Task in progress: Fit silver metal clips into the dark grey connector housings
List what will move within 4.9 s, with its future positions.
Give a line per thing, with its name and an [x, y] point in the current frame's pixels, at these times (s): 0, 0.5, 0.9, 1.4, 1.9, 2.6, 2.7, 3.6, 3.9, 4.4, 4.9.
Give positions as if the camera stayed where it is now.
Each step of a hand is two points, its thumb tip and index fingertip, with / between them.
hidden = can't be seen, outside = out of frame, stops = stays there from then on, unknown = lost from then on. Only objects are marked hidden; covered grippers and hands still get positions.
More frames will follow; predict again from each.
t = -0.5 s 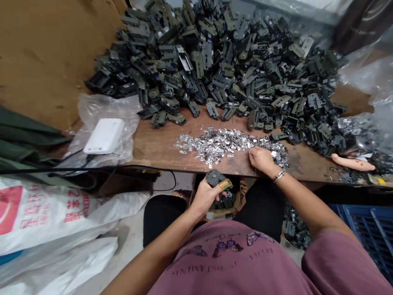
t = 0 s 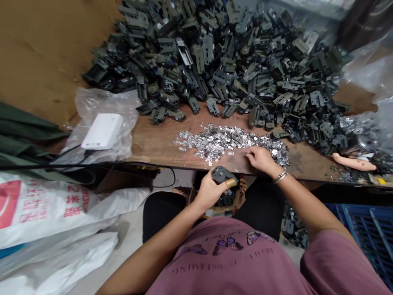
dark grey connector housing: [223, 176] [224, 182] [218, 186] [219, 185] [211, 191] [215, 182] [216, 182] [195, 197] [204, 199] hidden hidden
dark grey connector housing: [254, 117] [254, 117] [254, 117] [254, 117] [254, 117] [254, 117] [254, 117] [254, 117] [254, 117] [255, 118] [230, 188]
silver metal clip: [246, 153] [237, 176] [232, 179] hidden hidden hidden hidden hidden hidden hidden hidden
left hand: [235, 181]/[227, 177] [233, 189]/[226, 179] [230, 194]/[222, 182] [220, 190]/[224, 182] [219, 178]/[216, 177] [223, 188]/[218, 180] [223, 190]/[218, 183] [191, 176]/[200, 186] [214, 188]/[211, 194] [230, 180]/[226, 182] [233, 186]/[232, 185]
right hand: [248, 156]/[247, 158] [239, 180]/[235, 182] [233, 181]/[232, 178] [228, 180]/[224, 174] [232, 160]/[233, 163] [222, 181]/[218, 182] [223, 183]/[217, 182] [243, 170]/[241, 168] [254, 137]/[256, 132] [252, 124]/[256, 118] [267, 168]/[268, 159]

